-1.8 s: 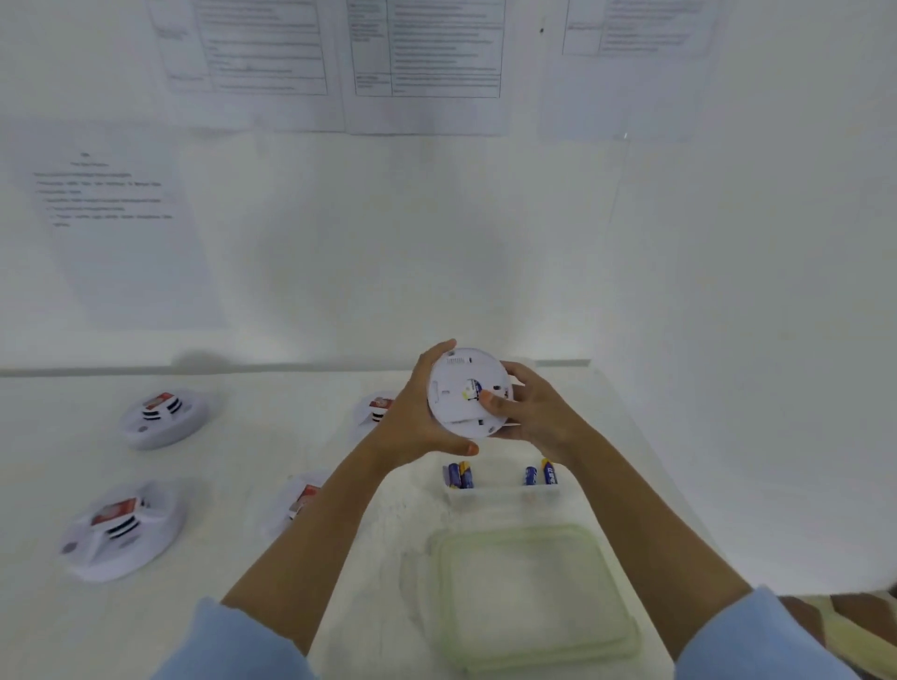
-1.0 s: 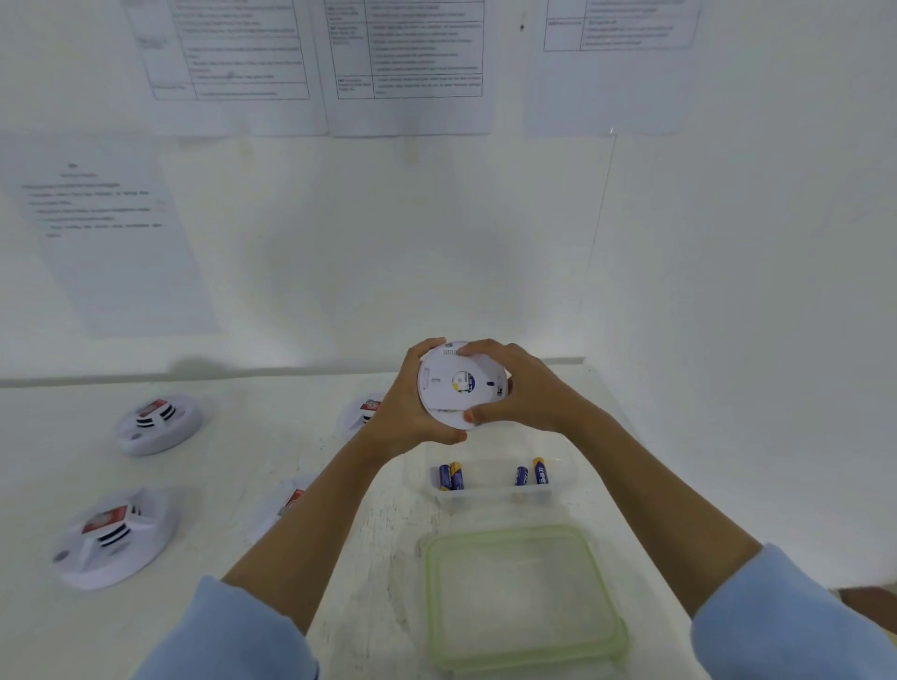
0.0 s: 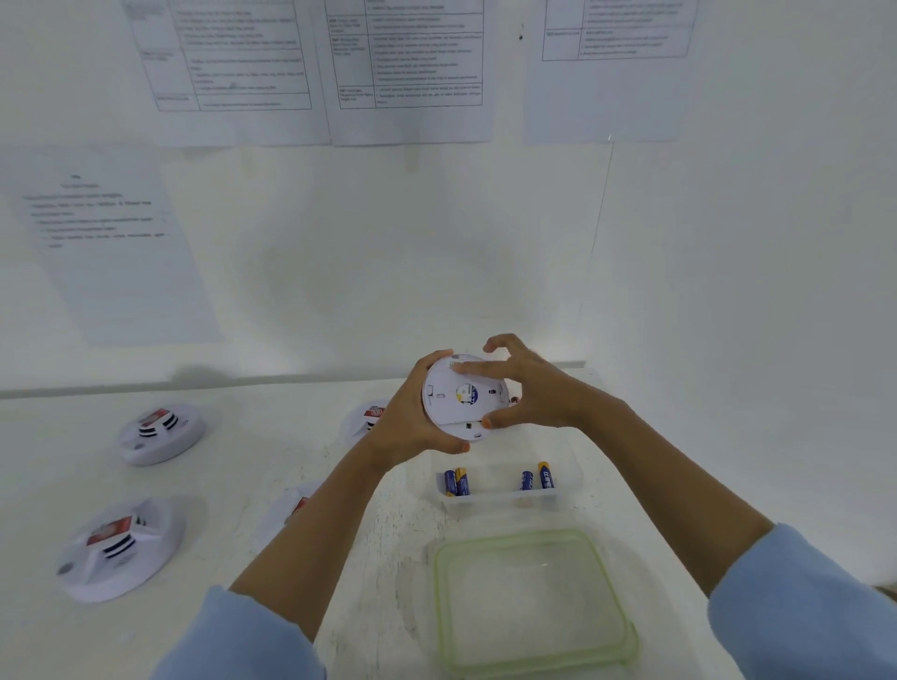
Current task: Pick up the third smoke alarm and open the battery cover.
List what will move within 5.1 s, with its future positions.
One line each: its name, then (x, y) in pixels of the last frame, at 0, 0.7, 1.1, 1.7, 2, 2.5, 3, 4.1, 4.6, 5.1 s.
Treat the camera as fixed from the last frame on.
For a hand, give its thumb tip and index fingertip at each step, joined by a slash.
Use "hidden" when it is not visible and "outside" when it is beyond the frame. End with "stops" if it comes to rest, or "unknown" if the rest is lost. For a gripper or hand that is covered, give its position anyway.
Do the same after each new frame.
white round smoke alarm: (464, 397) (460, 400) (461, 399) (461, 396) (462, 392) (457, 388) (456, 391) (465, 391) (449, 393) (412, 431)
white plastic battery cover: (465, 394) (463, 397) (465, 396) (465, 392) (466, 388) (463, 380) (463, 385) (471, 387) (466, 377) (507, 533)
blue and yellow battery: hidden hidden hidden hidden hidden hidden hidden hidden (474, 383) (441, 436)
blue and yellow battery: hidden hidden hidden hidden hidden hidden hidden hidden (463, 378) (427, 430)
left hand: (471, 447)/(457, 363) (467, 450)/(453, 362) (472, 448)/(461, 363) (471, 441)/(461, 362) (471, 437)/(461, 361) (467, 434)/(450, 354) (465, 436)/(449, 357) (473, 445)/(460, 359) (458, 444)/(438, 359) (421, 500)/(402, 388)
right hand: (480, 421)/(456, 362) (469, 433)/(461, 371) (471, 425)/(451, 367) (475, 425)/(453, 364) (475, 421)/(455, 360) (473, 416)/(451, 351) (478, 418)/(448, 356) (499, 417)/(476, 360) (496, 410)/(470, 343) (544, 588)/(512, 517)

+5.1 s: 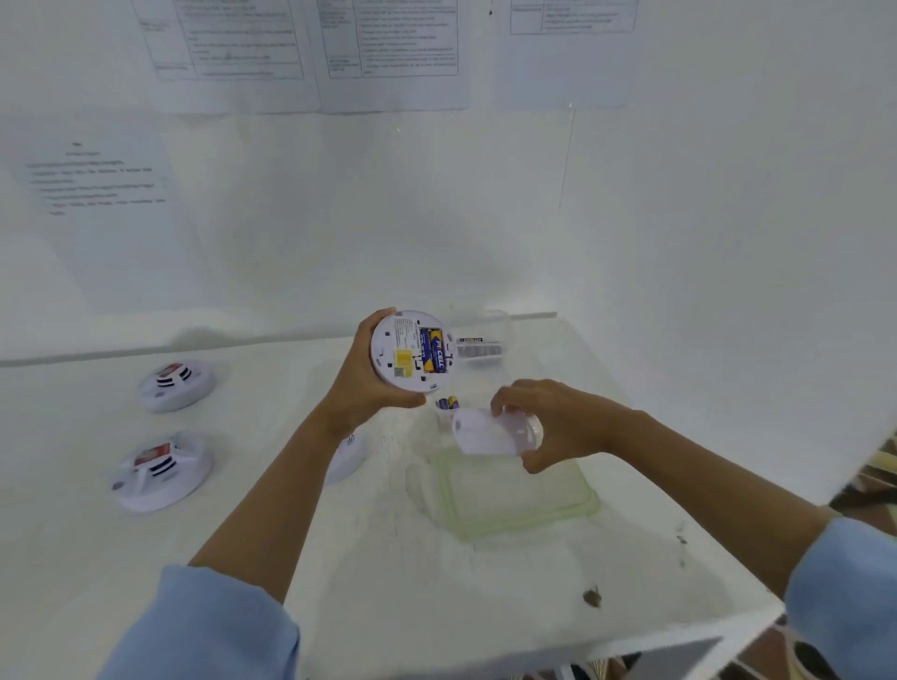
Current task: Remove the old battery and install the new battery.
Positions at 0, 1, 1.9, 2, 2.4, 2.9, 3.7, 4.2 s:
white round smoke alarm: (413, 352) (430, 356) (437, 330) (434, 330) (432, 323) (421, 321) (431, 318) (432, 316)
white plastic battery cover: (495, 432) (514, 490) stops
blue and yellow battery: (439, 351) (460, 356) (459, 329) (453, 330) (456, 326) (474, 376) (464, 395) (464, 395)
blue and yellow battery: (426, 351) (446, 355) (449, 325) (446, 325) (447, 323) (439, 317) (448, 317) (457, 297)
left hand: (425, 405)/(402, 319) (450, 409)/(422, 324) (448, 371)/(431, 307) (446, 370)/(428, 307) (444, 365)/(426, 302) (431, 362)/(410, 295) (451, 355)/(423, 295) (451, 357)/(423, 293)
right hand: (525, 465)/(498, 417) (450, 368)/(437, 339) (478, 364)/(464, 346) (472, 356)/(460, 336) (449, 338)/(441, 314) (474, 402)/(473, 377) (439, 310)/(448, 303) (458, 291)/(461, 283)

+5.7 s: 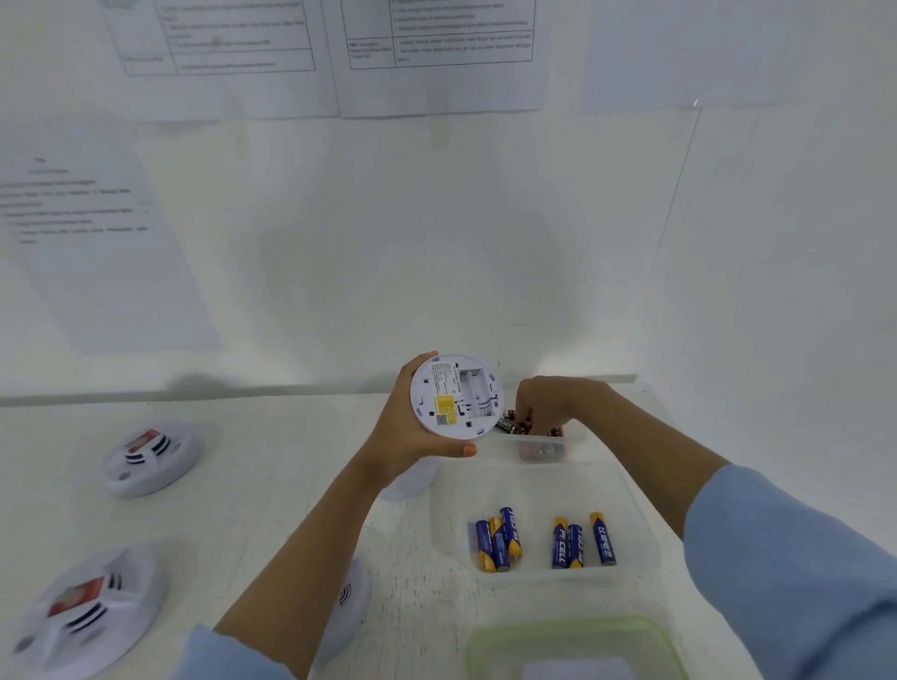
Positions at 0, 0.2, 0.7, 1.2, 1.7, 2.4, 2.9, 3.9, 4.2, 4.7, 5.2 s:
white round smoke alarm: (457, 397) (454, 397) (464, 395) (471, 399) (485, 418) (471, 408) (466, 409) (478, 403) (476, 404) (470, 442) (464, 597)
white plastic battery cover: (579, 670) (579, 670) (579, 670) (579, 670) (579, 670) (579, 670) (579, 670) (579, 670) (579, 670) (579, 670) (560, 636)
red and black battery: hidden (525, 425) (501, 371) (489, 399) (499, 412) (483, 405) (478, 405) (492, 400) (490, 401) (488, 439) (486, 594)
red and black battery: hidden hidden (562, 436) (562, 436) (562, 436) (557, 430) (553, 427) (511, 399) (507, 407) (506, 455) (519, 657)
left hand: (470, 454)/(442, 362) (470, 454)/(442, 365) (477, 452)/(455, 364) (482, 460)/(467, 365) (494, 480)/(489, 387) (485, 469)/(468, 372) (478, 464)/(462, 375) (496, 467)/(471, 366) (493, 473)/(463, 367) (478, 526)/(466, 404) outside/(455, 521)
right hand: (534, 426)/(532, 427) (532, 425)/(542, 427) (502, 387)/(496, 366) (494, 413)/(473, 385) (493, 430)/(475, 366) (569, 416)/(566, 414) (566, 407)/(554, 410) (508, 408)/(506, 379) (509, 395)/(496, 377) (514, 463)/(495, 408) outside/(565, 649)

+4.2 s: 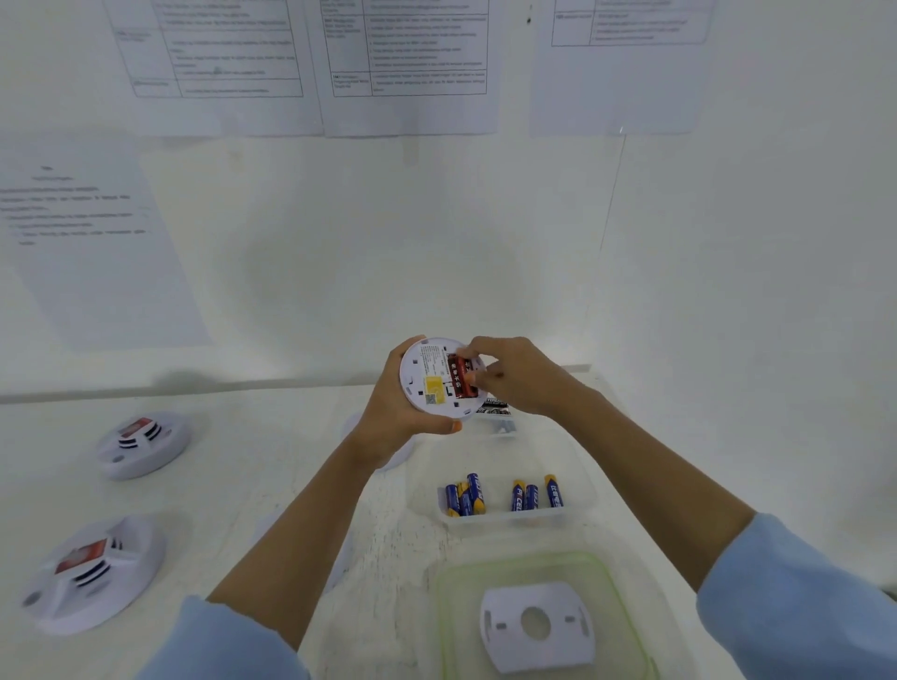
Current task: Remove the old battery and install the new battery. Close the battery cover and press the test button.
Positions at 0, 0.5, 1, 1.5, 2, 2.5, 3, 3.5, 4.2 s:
white round smoke alarm: (443, 379) (438, 407) (430, 514) (426, 543) (433, 456) (433, 407) (424, 398) (385, 403) (249, 419)
white plastic battery cover: (535, 625) (535, 625) (522, 591) (538, 555) (445, 436) (442, 400) (432, 392) hidden hidden
red and black battery: (455, 376) (453, 405) (447, 511) (444, 539) (443, 449) hidden hidden hidden hidden
red and black battery: (468, 376) (466, 410) (469, 537) (466, 567) (452, 461) hidden hidden hidden hidden
left hand: (458, 435)/(432, 348) (445, 477)/(434, 376) (453, 612)/(423, 460) (440, 643)/(416, 486) (456, 533)/(434, 423) (443, 469)/(431, 371) (443, 448)/(416, 367) (407, 437)/(371, 335) (242, 446)/(244, 393)
right hand: (471, 370)/(461, 356) (475, 423)/(459, 380) (548, 666)/(519, 576) (568, 638)/(536, 547) (446, 489)/(429, 414) (439, 431)/(421, 372) (429, 420)/(417, 376) (373, 413)/(389, 358) (233, 448)/(251, 398)

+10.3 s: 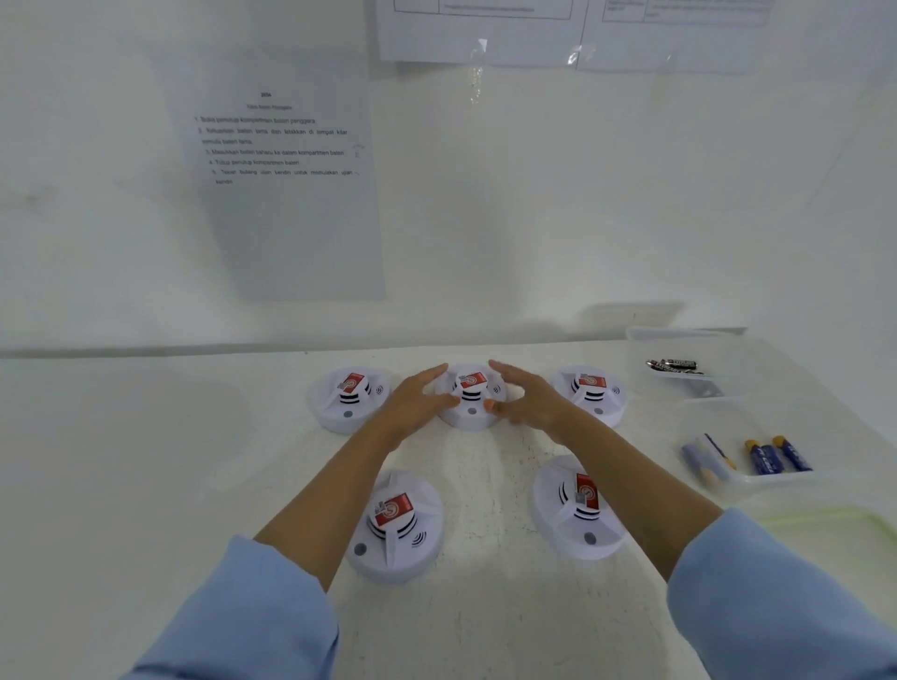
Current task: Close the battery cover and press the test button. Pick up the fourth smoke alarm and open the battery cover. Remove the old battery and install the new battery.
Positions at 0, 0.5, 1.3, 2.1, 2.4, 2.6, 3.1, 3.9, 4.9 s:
white round smoke alarm: (395, 523) (395, 523) (445, 485) (749, 392) (748, 393) (753, 386) (746, 369) (738, 374) (750, 425)
white plastic battery cover: hidden hidden hidden (757, 388) (750, 389) (755, 383) (748, 367) (750, 372) (828, 571)
left hand: (458, 396)/(449, 363) (394, 520)/(397, 448) (447, 556)/(462, 444) (796, 456)/(733, 358) (781, 457)/(728, 348) (793, 441)/(730, 348) (783, 421)/(718, 330) (755, 425)/(723, 338) (798, 497)/(715, 378)
right hand: (481, 402)/(489, 362) (417, 545)/(425, 449) (459, 546)/(448, 451) (781, 405)/(739, 377) (757, 407)/(740, 374) (763, 404)/(746, 369) (757, 392)/(729, 330) (767, 406)/(720, 337) (876, 603)/(791, 532)

